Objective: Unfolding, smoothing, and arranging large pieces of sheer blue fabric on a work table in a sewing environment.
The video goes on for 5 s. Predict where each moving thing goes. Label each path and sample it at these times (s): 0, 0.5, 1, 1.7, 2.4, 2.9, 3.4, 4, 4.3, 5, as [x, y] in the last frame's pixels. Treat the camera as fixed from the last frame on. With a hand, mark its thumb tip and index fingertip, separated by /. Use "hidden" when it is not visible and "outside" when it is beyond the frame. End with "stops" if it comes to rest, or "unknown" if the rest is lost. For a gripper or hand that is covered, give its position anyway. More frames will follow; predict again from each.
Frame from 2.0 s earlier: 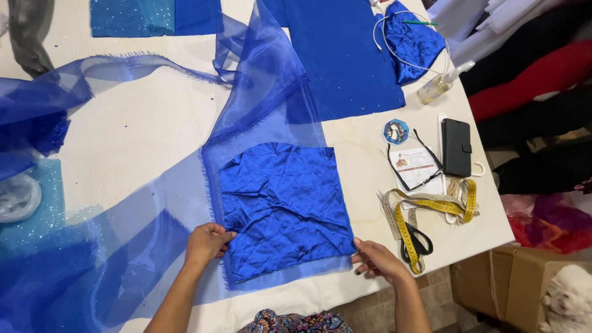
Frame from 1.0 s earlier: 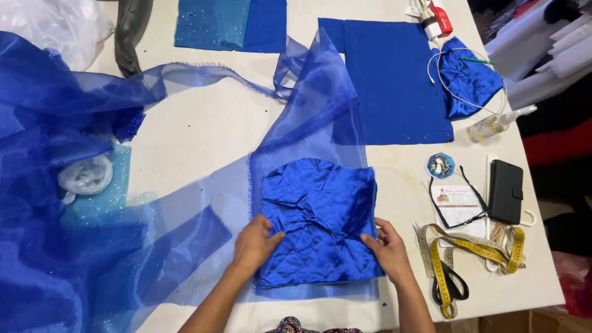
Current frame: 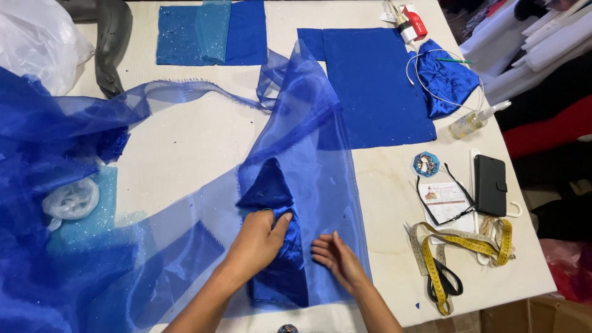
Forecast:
crinkled blue satin panel: [279, 239] [314, 232] stops
left hand: [290, 213]/[269, 236] [304, 208]/[275, 227] [269, 232]/[265, 242] [262, 222]/[248, 213] [264, 272]/[259, 275] [250, 269]/[244, 263] [245, 258]/[246, 260] [241, 259]/[243, 260] [242, 260]/[244, 261] [246, 299]/[249, 299]
right hand: [336, 232]/[319, 237] [363, 229]/[344, 223] [350, 234]/[356, 220] [352, 231]/[357, 222] [352, 230]/[357, 221] [355, 231]/[360, 223] [356, 226]/[359, 224] [355, 225]/[359, 223] [352, 225]/[357, 223] [354, 232]/[357, 223]

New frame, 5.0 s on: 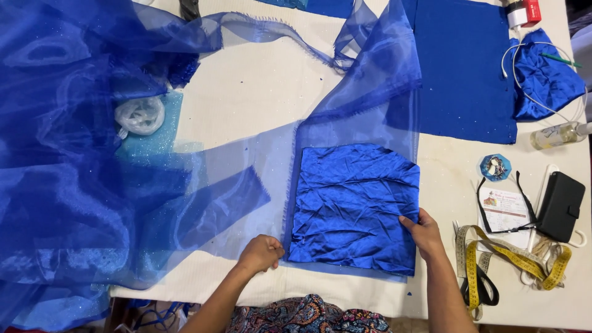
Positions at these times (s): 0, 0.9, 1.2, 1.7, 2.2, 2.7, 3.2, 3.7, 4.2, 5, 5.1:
left hand: [281, 253]/[283, 253] [282, 243]/[284, 245] [285, 258]/[282, 259] [282, 257]/[281, 258] [290, 257]/[283, 259] [289, 252]/[283, 251] [297, 228]/[290, 224] [295, 207]/[286, 202] [301, 201]/[308, 177] [298, 212]/[303, 183] [297, 211]/[302, 182]
right hand: [398, 217]/[402, 209] [400, 217]/[402, 210] [401, 217]/[403, 210] [401, 216]/[403, 209] [401, 216]/[404, 210] [414, 223]/[411, 222] [410, 226]/[413, 222] [411, 224]/[411, 220] [411, 225]/[412, 223] [417, 216]/[420, 213] [420, 206]/[423, 200]

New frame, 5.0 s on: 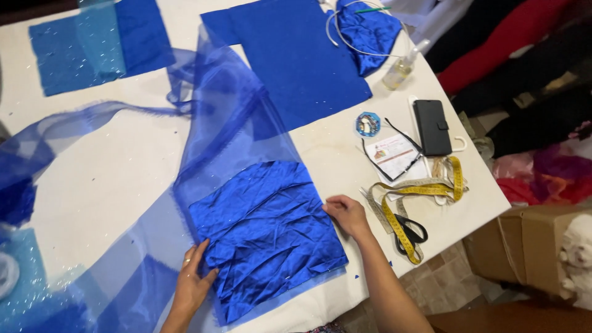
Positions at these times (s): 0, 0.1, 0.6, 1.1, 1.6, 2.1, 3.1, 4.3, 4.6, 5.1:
left hand: [217, 271]/[207, 240] [217, 270]/[207, 240] [214, 267]/[208, 239] [213, 267]/[206, 240] [210, 266]/[204, 238] [208, 265]/[202, 237] [205, 264]/[199, 237] stops
right hand: [323, 208]/[326, 203] [321, 198]/[322, 192] [316, 190]/[309, 179] [313, 196]/[308, 180] [312, 197]/[308, 181] [312, 196]/[311, 180] [334, 247]/[324, 219] [329, 248]/[321, 210] [296, 224]/[302, 190] [283, 216]/[299, 182]

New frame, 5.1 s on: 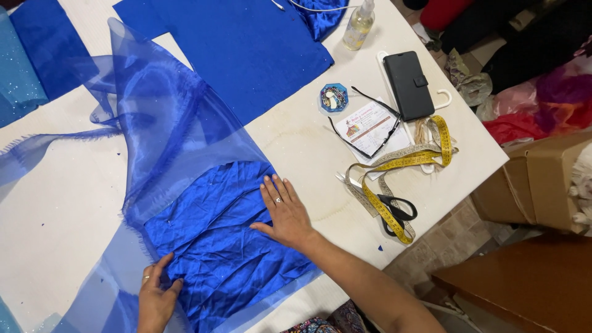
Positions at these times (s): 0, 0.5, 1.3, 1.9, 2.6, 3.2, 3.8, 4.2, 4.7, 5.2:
large sheer blue organza fabric: [134, 242] [134, 242] [130, 234] [137, 204] [155, 211] [147, 216] [142, 247] stops
left hand: [180, 283]/[171, 255] [186, 280]/[175, 255] [163, 241]/[154, 230] [127, 207]/[121, 188] [194, 233]/[145, 216] [182, 232]/[149, 215] [175, 322]/[175, 314] [183, 324]/[184, 327] [196, 329]/outside [200, 328]/outside
right hand: [249, 227]/[261, 184] [250, 228]/[257, 189] [252, 229]/[254, 191] [231, 194]/[234, 171] [232, 103]/[242, 107] [218, 166]/[215, 158] [257, 274]/[251, 255] [282, 260]/[282, 242] [314, 255]/[322, 248] [312, 254]/[324, 252]

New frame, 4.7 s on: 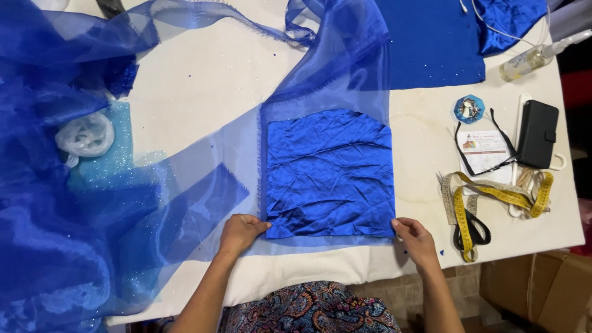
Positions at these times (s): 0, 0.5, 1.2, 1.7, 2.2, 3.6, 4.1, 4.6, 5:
crinkled blue satin panel: [329, 177] [327, 176] [328, 176] [330, 179] [328, 178] hidden [477, 187] stops
large sheer blue organza fabric: [253, 137] [253, 137] [253, 137] [253, 137] [253, 137] [259, 149] [262, 153] [267, 141] [269, 135]
left hand: [270, 224]/[264, 231] [269, 227]/[264, 234] [273, 224]/[261, 234] [268, 215]/[259, 212] [271, 216]/[262, 195] [250, 230]/[252, 223] [268, 232]/[269, 231] [301, 208]/[306, 186] [345, 195]/[342, 196]
right hand: [393, 221]/[396, 222] [384, 222]/[391, 227] [383, 220]/[393, 231] [391, 205]/[400, 204] [382, 177]/[385, 182] unknown

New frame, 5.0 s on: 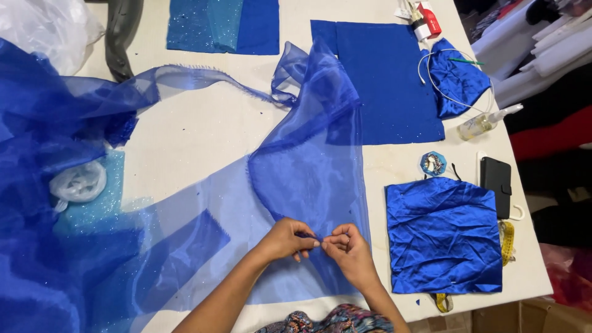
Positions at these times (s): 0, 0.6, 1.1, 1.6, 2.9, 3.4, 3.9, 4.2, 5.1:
left hand: [319, 244]/[316, 244] [325, 236]/[319, 239] [327, 238]/[323, 240] [332, 240]/[327, 241] [335, 252]/[330, 251] [336, 252]/[331, 250] [335, 255]/[331, 251] [336, 255]/[331, 252] [333, 261]/[331, 251]
right hand: [325, 244]/[334, 236] [338, 237]/[347, 231] [339, 240]/[346, 235] [338, 243]/[346, 238] [342, 251]/[348, 242] [345, 252]/[338, 242] [341, 250]/[337, 255] [342, 249]/[338, 255] [343, 255]/[338, 260]

